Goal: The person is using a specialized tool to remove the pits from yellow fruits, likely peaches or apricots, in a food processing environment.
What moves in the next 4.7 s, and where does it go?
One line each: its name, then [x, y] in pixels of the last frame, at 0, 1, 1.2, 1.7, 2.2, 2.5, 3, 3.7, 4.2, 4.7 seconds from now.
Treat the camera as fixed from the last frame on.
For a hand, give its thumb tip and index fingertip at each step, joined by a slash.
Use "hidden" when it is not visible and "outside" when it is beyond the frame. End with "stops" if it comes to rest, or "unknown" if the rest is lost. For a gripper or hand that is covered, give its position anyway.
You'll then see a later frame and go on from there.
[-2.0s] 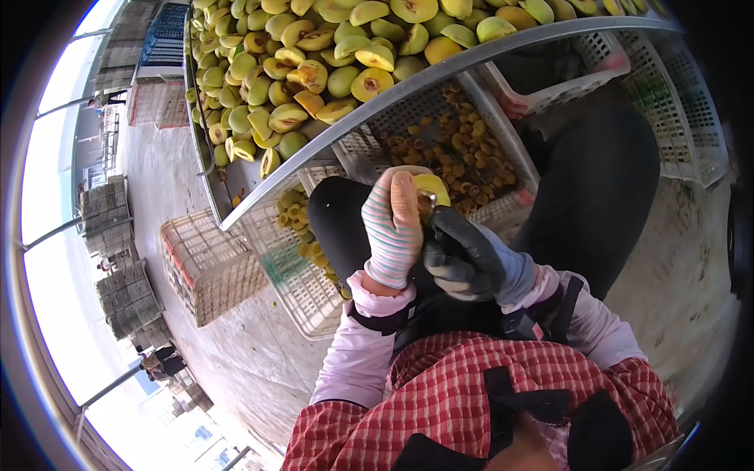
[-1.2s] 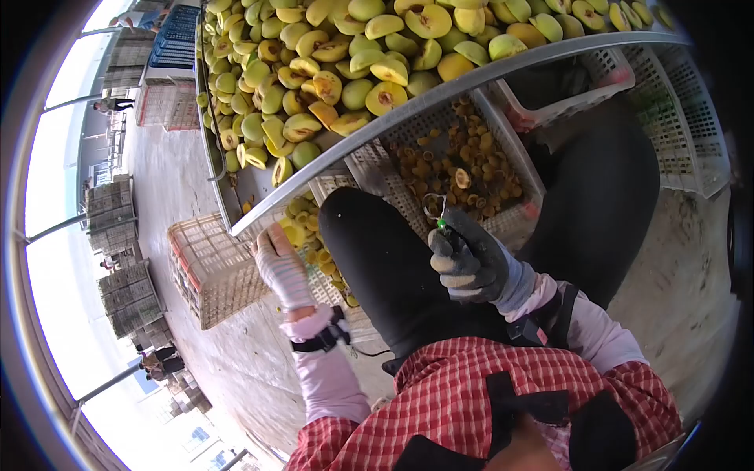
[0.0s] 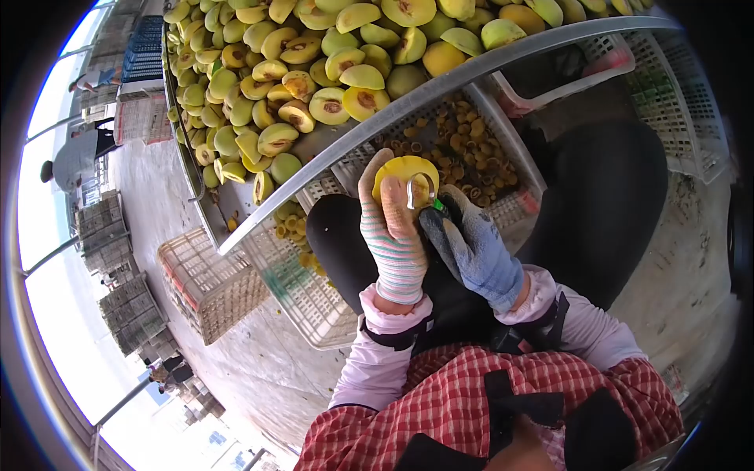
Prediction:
green-collared pitting tool: [437, 205] [435, 202] [442, 185] [425, 211] [454, 219] [490, 209] [446, 226] [456, 237] [452, 227] [442, 256]
green peach half: [330, 106] [330, 106] [330, 100] [405, 185] [437, 203] [446, 217] [429, 216] [455, 225] [446, 217] [441, 230]
peach pit with yellow flesh: hidden hidden hidden [406, 192] [413, 200] [417, 205] [424, 213] hidden hidden hidden
left hand: [385, 179]/[388, 160] [328, 119]/[301, 100] [345, 107]/[323, 84] [365, 171]/[396, 155] [412, 190]/[422, 180] [433, 202]/[443, 194] [380, 192]/[415, 178] [437, 193]/[446, 192] [442, 196]/[441, 194] [429, 201]/[446, 204]
right hand: [436, 225]/[435, 196] [449, 204]/[434, 243] [452, 189]/[437, 223] [422, 230]/[422, 194] [444, 232]/[457, 199] [459, 245]/[465, 220] [446, 244]/[455, 225] [470, 246]/[453, 256] [462, 231]/[450, 271] [454, 241]/[449, 286]

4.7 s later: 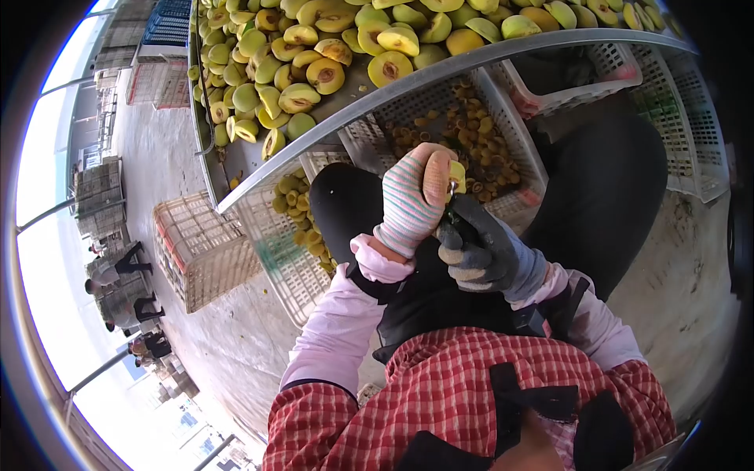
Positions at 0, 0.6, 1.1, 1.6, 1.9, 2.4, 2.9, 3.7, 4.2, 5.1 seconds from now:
green-collared pitting tool: [449, 212] [441, 200] [464, 148] [446, 154] [452, 171] [455, 191] [454, 179] [438, 157] [456, 170] [462, 204]
yellow peach half with red center: [390, 71] [390, 71] [384, 68] [416, 134] [431, 147] [451, 161] hidden hidden hidden hidden
yellow-green peach half: [299, 98] [299, 98] [299, 98] [299, 98] [299, 98] [299, 98] [299, 98] [415, 140] [427, 148] [455, 167]
peach pit with yellow flesh: hidden [432, 174] [461, 114] hidden hidden hidden hidden hidden hidden hidden
left hand: [443, 152]/[457, 163] [301, 158]/[280, 157] [390, 58]/[379, 62] [397, 124]/[393, 104] [415, 145]/[407, 122] [444, 129]/[457, 137] [285, 182]/[267, 187] [389, 113]/[405, 115] [413, 138]/[423, 135] [436, 138]/[454, 145]
right hand: [461, 201]/[455, 241] [457, 188]/[445, 234] [476, 135]/[452, 175] [444, 177]/[444, 159] [454, 189]/[443, 170] [469, 197]/[447, 225] [468, 171]/[455, 204] [433, 172]/[434, 150] [443, 183]/[451, 165] [476, 191]/[463, 229]

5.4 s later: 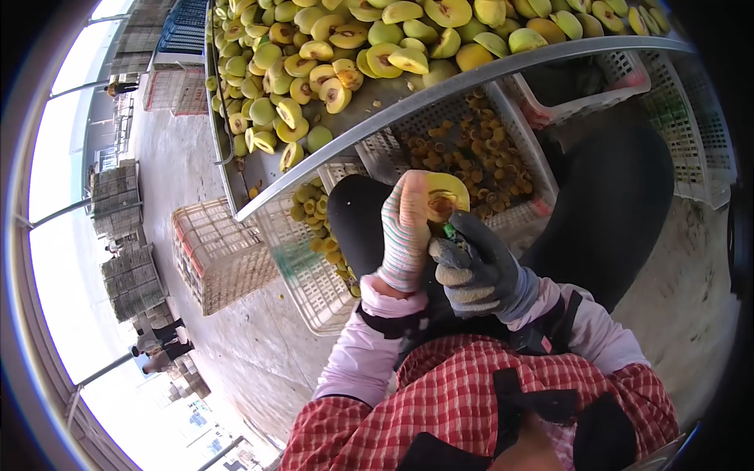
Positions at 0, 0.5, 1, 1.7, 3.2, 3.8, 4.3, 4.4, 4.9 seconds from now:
green-collared pitting tool: [449, 230] [440, 199] [422, 193] [450, 199] [438, 210] [464, 151] [455, 192] [455, 197] [459, 225]
pale yellow peach half: [291, 157] [290, 155] [402, 180] [426, 181] hidden hidden hidden hidden hidden
round yellow peach half: hidden hidden [304, 100] [304, 100] [304, 100] [428, 169] [430, 175] [433, 179] [453, 193]
left hand: [413, 176]/[440, 185] [287, 158]/[272, 160] [379, 155]/[400, 158] [412, 161]/[419, 153] [323, 126]/[295, 137] [411, 164]/[404, 133] [409, 161]/[413, 144] [417, 165]/[417, 148] [433, 158]/[466, 168]
right hand: [463, 215]/[459, 256] [455, 190]/[439, 228] [422, 207]/[425, 191] [446, 219]/[440, 193] [454, 199]/[445, 243] [446, 172]/[444, 162] [452, 220]/[448, 195] [453, 226]/[447, 200] [474, 210]/[463, 248]

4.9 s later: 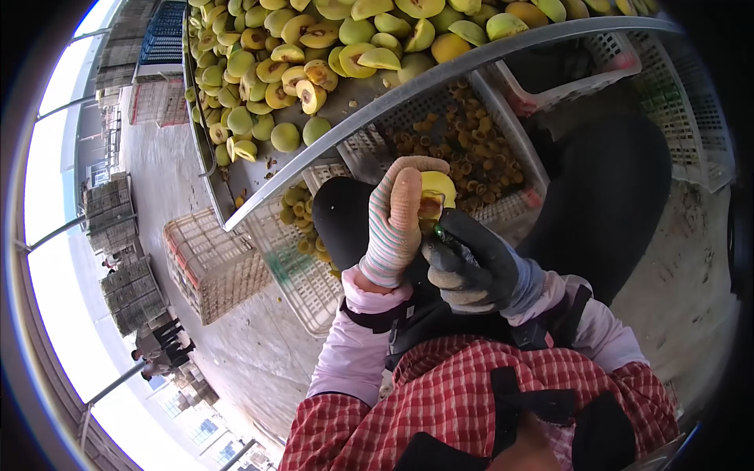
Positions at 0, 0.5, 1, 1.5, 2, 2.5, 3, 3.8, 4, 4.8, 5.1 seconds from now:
green-collared pitting tool: [438, 231] [427, 197] [431, 169] [430, 203] [450, 198] [451, 155] [437, 184] [448, 207] [451, 228] [443, 167] [430, 183]
green-skinned peach half: [317, 131] [317, 131] [331, 139] [417, 176] hidden hidden hidden hidden hidden hidden hidden
orange-skinned peach half: [311, 97] [311, 97] [311, 97] [311, 97] [311, 97] [302, 87] [404, 136] [451, 181] [435, 195] hidden hidden
light green peach half: [285, 137] [285, 137] [285, 137] [285, 137] [285, 137] [285, 137] [285, 137] [285, 137] [285, 137] [301, 116] [393, 162]
left hand: [405, 164]/[443, 169] [300, 152]/[276, 161] [328, 147]/[317, 116] [393, 158]/[415, 148] [273, 209]/[270, 207] [313, 101]/[304, 91] [377, 149]/[407, 141] [411, 143]/[453, 159] [382, 158]/[444, 165] [312, 113]/[299, 104] [359, 150]/[397, 133]
right hand: [454, 214]/[443, 255] [445, 188]/[427, 230] [426, 175]/[416, 192] [432, 219]/[416, 223] [462, 187]/[452, 226] [454, 160]/[437, 190] [434, 200]/[428, 169] [453, 219]/[435, 250] [467, 209]/[455, 255] [441, 180]/[430, 206] [428, 197]/[422, 175]

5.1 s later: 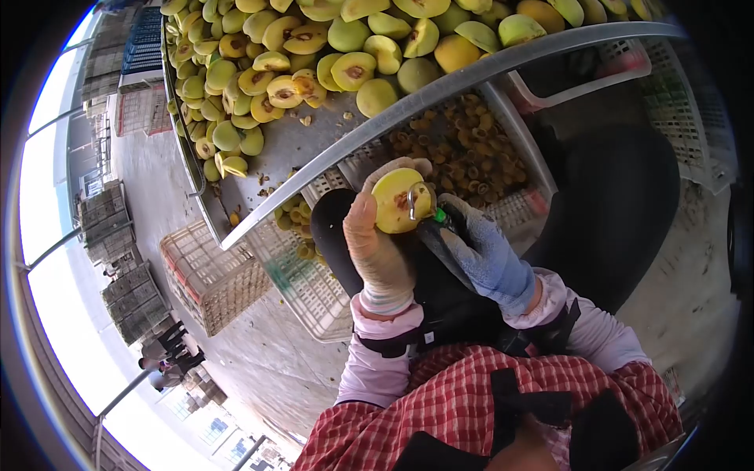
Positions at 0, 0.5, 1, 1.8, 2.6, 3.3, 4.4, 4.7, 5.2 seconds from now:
green-collared pitting tool: [439, 215] [449, 232] [462, 245] [449, 277] [457, 251] [451, 183] [448, 204] [452, 222] [457, 251]
light green peach half: [401, 200] [426, 211] [442, 223] [445, 240] [384, 241] hidden hidden hidden hidden
yellow-green peach half: hidden hidden hidden hidden hidden hidden [365, 212] [415, 233] [420, 230]
left hand: [363, 194]/[402, 162] [399, 198]/[425, 184] [438, 205]/[445, 194] [417, 220]/[451, 214] [342, 228]/[367, 225] [198, 0]/[187, 6] [376, 230]/[355, 141] [394, 240]/[401, 196] [387, 236]/[404, 210]
right hand: [438, 233]/[430, 204] [446, 253]/[435, 227] [464, 269]/[438, 255] [459, 252]/[467, 301] [467, 239]/[456, 284] [459, 183]/[444, 213] [444, 219]/[421, 227] [437, 246]/[443, 212] [453, 273]/[457, 247]

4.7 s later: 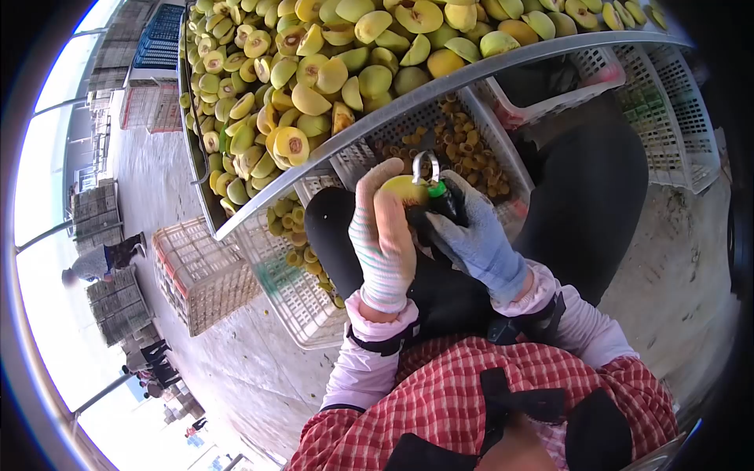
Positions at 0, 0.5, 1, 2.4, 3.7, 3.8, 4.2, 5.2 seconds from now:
green-collared pitting tool: [436, 190] [441, 214] [443, 222] [415, 227] [449, 202] [433, 202] [439, 178] [440, 229]
yellow-green peach half: [404, 192] [409, 197] [420, 198] [380, 205] [295, 245] hidden hidden hidden
bright yellow peach half: [291, 146] [291, 146] [291, 146] [291, 146] [291, 146] [291, 146] [300, 149] [437, 205]
left hand: [387, 192]/[393, 165] [380, 197]/[395, 182] [395, 199]/[402, 187] [368, 206]/[356, 179] [294, 246]/[280, 237] [279, 223]/[269, 221] [315, 137]/[303, 130] [413, 184]/[430, 182]
right hand: [424, 209]/[428, 182] [438, 234]/[441, 212] [446, 239]/[437, 212] [420, 249]/[415, 221] [464, 194]/[444, 227] [446, 196]/[425, 230] [436, 189]/[421, 206] [446, 234]/[426, 250]

